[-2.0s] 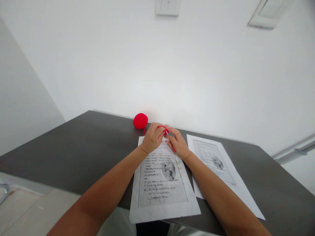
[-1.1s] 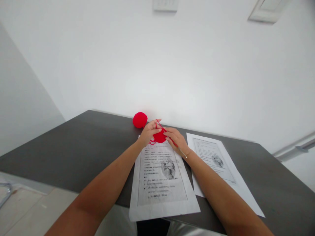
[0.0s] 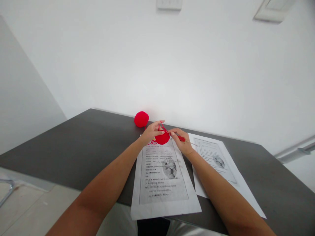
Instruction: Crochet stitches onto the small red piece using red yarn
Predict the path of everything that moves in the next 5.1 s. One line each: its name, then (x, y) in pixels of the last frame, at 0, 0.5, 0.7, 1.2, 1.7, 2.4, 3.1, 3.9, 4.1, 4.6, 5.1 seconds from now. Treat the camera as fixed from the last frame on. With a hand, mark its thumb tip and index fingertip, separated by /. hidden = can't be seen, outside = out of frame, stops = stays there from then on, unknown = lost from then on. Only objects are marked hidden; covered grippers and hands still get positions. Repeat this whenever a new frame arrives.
red-handled crochet hook: (180, 138) (177, 140) (176, 144) (175, 142) (173, 142) (176, 139) (183, 134) stops
left hand: (166, 133)/(165, 122) (165, 133)/(164, 121) (165, 132)/(165, 123) (165, 131)/(163, 122) (159, 131)/(160, 122) (160, 133)/(162, 124) (164, 133)/(165, 125) (162, 130)/(165, 123) (163, 131)/(166, 123) (164, 131)/(166, 122) (166, 132)/(166, 123)
right hand: (171, 132)/(168, 134) (169, 136)/(165, 135) (167, 140)/(164, 136) (167, 138)/(164, 134) (165, 138)/(162, 136) (167, 135)/(164, 137) (174, 129)/(172, 132) (175, 127)/(172, 132) (174, 130)/(173, 131) (171, 126)/(171, 130) (169, 130)/(170, 132)

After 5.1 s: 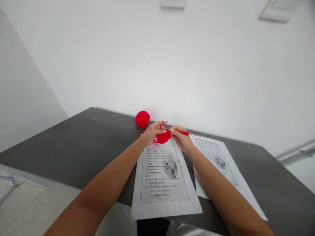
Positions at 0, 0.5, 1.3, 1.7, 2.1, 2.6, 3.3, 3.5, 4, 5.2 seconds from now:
small red crocheted piece: (164, 136) (163, 138) (166, 134) (166, 134) (166, 136) (175, 141) (173, 138) (178, 135) (178, 135) (184, 130)
left hand: (167, 132)/(167, 123) (168, 133)/(167, 124) (167, 129)/(165, 120) (166, 129)/(164, 120) (166, 130)/(163, 118) (151, 120)/(151, 123) (151, 129)/(155, 122) (150, 131)/(156, 119) (158, 133)/(167, 123) (152, 128)/(154, 118)
right hand: (171, 130)/(171, 132) (171, 131)/(170, 132) (172, 128)/(171, 126) (174, 127)/(173, 127) (171, 130)/(171, 129) (177, 131)/(177, 131) (178, 131)/(178, 130) (183, 129)/(183, 128) (182, 130)/(183, 128) (187, 126)/(189, 125)

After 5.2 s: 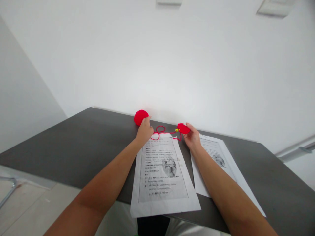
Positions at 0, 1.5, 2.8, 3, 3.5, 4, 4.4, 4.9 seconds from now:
small red crocheted piece: (183, 128) (164, 140) (165, 133) (165, 135) (164, 140) (166, 136) stops
red-handled crochet hook: hidden (179, 132) (186, 127) (186, 127) (188, 128) (190, 126) stops
left hand: (151, 127)/(153, 117) (162, 121)/(161, 117) (167, 127)/(169, 122) (167, 130)/(169, 126) (168, 135)/(169, 132) (170, 133)/(171, 125) stops
right hand: (186, 125)/(187, 124) (169, 132)/(168, 131) (174, 125)/(174, 125) (175, 127)/(175, 126) (176, 129)/(175, 130) (178, 126)/(176, 126) stops

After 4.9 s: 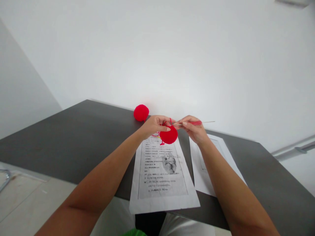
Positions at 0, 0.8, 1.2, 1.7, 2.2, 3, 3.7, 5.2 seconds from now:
small red crocheted piece: (169, 134) (167, 135) (169, 133) (202, 121) (198, 118) (192, 121) (188, 124) (205, 124)
red-handled crochet hook: (194, 123) (196, 124) (200, 121) (255, 125) (259, 127) (259, 125) (271, 129) (239, 118)
left hand: (171, 131)/(175, 123) (172, 131)/(174, 126) (173, 129)/(175, 123) (209, 110)/(208, 100) (205, 107)/(205, 96) (202, 105)/(201, 99) (198, 110)/(201, 106) (219, 108)/(212, 100)
right hand: (183, 123)/(181, 123) (184, 125)/(182, 125) (186, 122)/(184, 123) (225, 112)/(223, 112) (221, 115)/(229, 112) (224, 118)/(229, 113) (227, 123)/(227, 121) (219, 110)/(220, 112)

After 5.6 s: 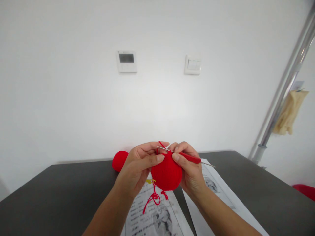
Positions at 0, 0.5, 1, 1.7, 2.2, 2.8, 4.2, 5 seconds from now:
small red crocheted piece: (167, 172) (163, 168) (158, 168) (160, 166) (160, 156) (167, 159) (155, 158) (158, 168)
red-handled crochet hook: (188, 157) (195, 166) (196, 157) (204, 165) (197, 178) (194, 194) (176, 176) (199, 155)
left hand: (167, 155)/(167, 146) (166, 155)/(164, 143) (163, 157)/(163, 146) (159, 155)/(163, 149) (157, 152)/(165, 153) (165, 172)/(179, 173) (156, 147)/(156, 137) (162, 156)/(163, 147)
right hand: (173, 156)/(177, 155) (173, 159)/(174, 160) (179, 159)/(180, 157) (181, 161)/(178, 166) (176, 162)/(171, 167) (171, 170)/(169, 181) (163, 162)/(156, 158) (177, 152)/(172, 157)

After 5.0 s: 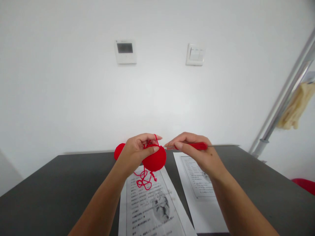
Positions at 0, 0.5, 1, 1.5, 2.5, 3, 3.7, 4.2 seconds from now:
small red crocheted piece: (155, 158) (155, 166) (155, 160) (152, 162) (158, 150) (154, 160) (148, 158) (139, 162)
red-handled crochet hook: (196, 146) (190, 142) (188, 143) (189, 156) (176, 166) (186, 158) (183, 160) (187, 154)
left hand: (160, 147)/(161, 139) (159, 151)/(162, 142) (158, 147)/(159, 140) (157, 149)/(159, 140) (162, 141)/(160, 130) (159, 150)/(162, 142) (156, 149)/(157, 140) (150, 153)/(155, 144)
right hand: (174, 143)/(169, 148) (181, 140)/(176, 145) (179, 141)/(175, 142) (171, 154)/(167, 152) (163, 154)/(158, 148) (168, 150)/(162, 153) (164, 156)/(155, 154) (169, 152)/(163, 151)

